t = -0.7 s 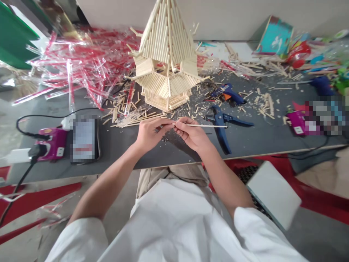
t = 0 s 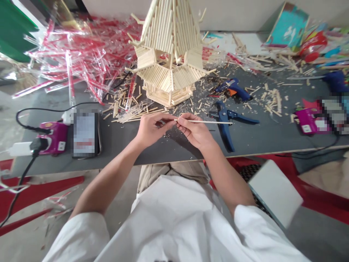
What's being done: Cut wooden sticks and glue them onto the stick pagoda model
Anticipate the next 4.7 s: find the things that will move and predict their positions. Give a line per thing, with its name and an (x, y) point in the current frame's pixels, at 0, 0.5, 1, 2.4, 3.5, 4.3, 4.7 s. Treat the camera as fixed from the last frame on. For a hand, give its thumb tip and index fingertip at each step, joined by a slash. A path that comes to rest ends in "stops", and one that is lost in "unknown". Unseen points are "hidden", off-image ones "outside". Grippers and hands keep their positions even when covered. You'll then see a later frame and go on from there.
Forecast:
long thin wooden stick: (203, 122) (203, 122) (203, 121) (200, 119) (223, 95) (224, 101) (219, 102)
blue-handled cutting pliers: (226, 119) (226, 119) (226, 119) (226, 119) (206, 136) (194, 126) (190, 124)
left hand: (175, 122)/(175, 119) (176, 124)/(177, 120) (174, 121)/(173, 119) (167, 114)/(168, 114) (179, 104)/(179, 105) (182, 109)/(184, 108) (179, 109)/(182, 107)
right hand: (178, 119)/(181, 119) (178, 120)/(180, 120) (177, 123)/(178, 117) (213, 141)/(212, 136) (206, 143)/(203, 150) (190, 136)/(188, 137) (185, 138)/(187, 135)

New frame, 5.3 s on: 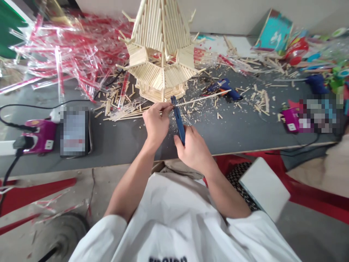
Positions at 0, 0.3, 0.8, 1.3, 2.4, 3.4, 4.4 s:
long thin wooden stick: (202, 99) (200, 99) (198, 99) (201, 82) (201, 82) (189, 101) (193, 108)
blue-handled cutting pliers: (179, 122) (178, 121) (177, 121) (183, 124) (242, 123) stops
left hand: (169, 108)/(173, 107) (169, 108)/(173, 107) (168, 109)/(171, 108) (169, 109)/(171, 110) (158, 124)/(159, 124) (158, 120)/(158, 119) (165, 114)/(165, 113)
right hand: (176, 136)/(178, 133) (175, 129)/(178, 135) (175, 128)/(179, 136) (183, 133)/(186, 141) (231, 115)/(236, 109) (181, 123)/(180, 129) (167, 113)/(170, 112)

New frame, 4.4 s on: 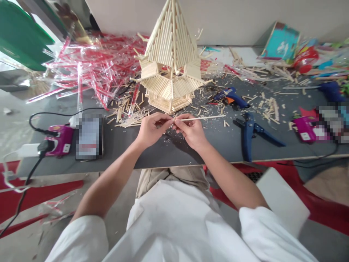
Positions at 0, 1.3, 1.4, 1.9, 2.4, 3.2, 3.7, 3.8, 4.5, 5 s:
long thin wooden stick: (200, 118) (197, 118) (197, 118) (198, 118) (193, 116) (191, 115) (194, 110) stops
blue-handled cutting pliers: (251, 130) (251, 130) (251, 130) (251, 130) (251, 130) (252, 134) (208, 144) (197, 139) (177, 132) (176, 131)
right hand: (175, 121)/(177, 120) (175, 117)/(176, 117) (175, 117)/(176, 117) (175, 118)/(175, 119) (209, 134)/(205, 130) (250, 140)/(265, 138) (209, 152)/(206, 160) (201, 148)/(200, 157) (179, 138)/(179, 149) (174, 139)/(174, 142)

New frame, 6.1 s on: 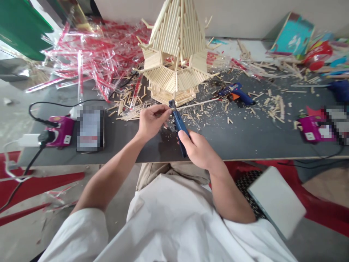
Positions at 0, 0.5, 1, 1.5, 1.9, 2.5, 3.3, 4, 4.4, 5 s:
long thin wooden stick: (196, 104) (198, 104) (208, 103) (208, 103) (208, 103) (208, 103) (211, 103) hidden hidden hidden
blue-handled cutting pliers: (180, 125) (178, 124) (178, 124) (239, 135) (258, 134) stops
left hand: (173, 110)/(171, 114) (172, 110)/(171, 114) (172, 111)/(169, 116) (165, 124)/(167, 125) (165, 121)/(166, 123) (167, 116)/(168, 117) (169, 113)/(169, 114) (171, 115)/(172, 115) (172, 118)/(171, 118) (174, 118)/(172, 114)
right hand: (180, 129)/(181, 143) (175, 133)/(175, 133) (178, 135)/(179, 139) (233, 146)/(236, 140) (251, 142)/(272, 134) (213, 114)/(207, 110) (196, 107)/(191, 108) (176, 115)/(171, 112) (176, 117)/(173, 114) (177, 114)/(176, 115)

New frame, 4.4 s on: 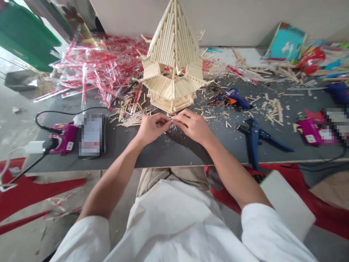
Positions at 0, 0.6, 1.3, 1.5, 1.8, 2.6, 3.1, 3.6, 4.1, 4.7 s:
long thin wooden stick: hidden hidden hidden hidden hidden (190, 120) (193, 118) (193, 117) (196, 111) (195, 112)
blue-handled cutting pliers: (257, 135) (257, 135) (257, 135) (257, 135) (257, 135) (257, 135) (257, 135) (257, 139) (195, 147) (182, 136)
left hand: (171, 123)/(170, 123) (173, 123)/(171, 119) (173, 123)/(172, 123) (173, 123)/(172, 122) (173, 123)/(172, 122) (172, 121)/(171, 121) (170, 119)/(170, 121) stops
right hand: (175, 123)/(171, 120) (176, 119)/(174, 120) (175, 120)/(174, 120) (175, 120)/(173, 120) (175, 120)/(173, 120) (178, 120)/(177, 115) (259, 136)/(262, 130) (253, 147)/(269, 141) (202, 153)/(202, 165) (185, 141)/(187, 154)

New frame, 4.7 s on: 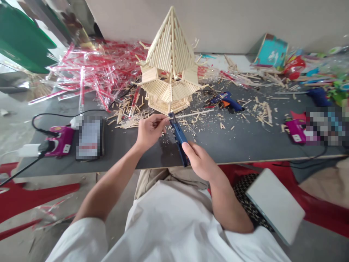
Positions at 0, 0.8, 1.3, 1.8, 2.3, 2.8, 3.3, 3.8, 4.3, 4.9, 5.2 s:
long thin wooden stick: (192, 114) (191, 114) (191, 115) (215, 114) (215, 114) (215, 114) (215, 114) (215, 114) (213, 115) (211, 117) (210, 118)
blue-handled cutting pliers: (180, 136) (174, 134) (174, 134) (219, 138) (264, 139) (249, 136) (248, 131) stops
left hand: (169, 119)/(168, 120) (167, 120)/(167, 121) (167, 120)/(167, 121) (159, 119)/(159, 119) (160, 123)/(159, 124) (160, 126)/(158, 127) (160, 128)/(162, 128) (153, 120)/(152, 120) (154, 121)/(153, 121) stops
right hand: (183, 142)/(185, 154) (169, 146)/(173, 145) (172, 144)/(173, 144) (213, 149)/(215, 148) (254, 147)/(263, 144) (239, 141)/(262, 134) (224, 132)/(224, 130) (211, 130)/(209, 127) (209, 117)/(205, 116) (207, 118)/(206, 120) (210, 119)/(207, 118)

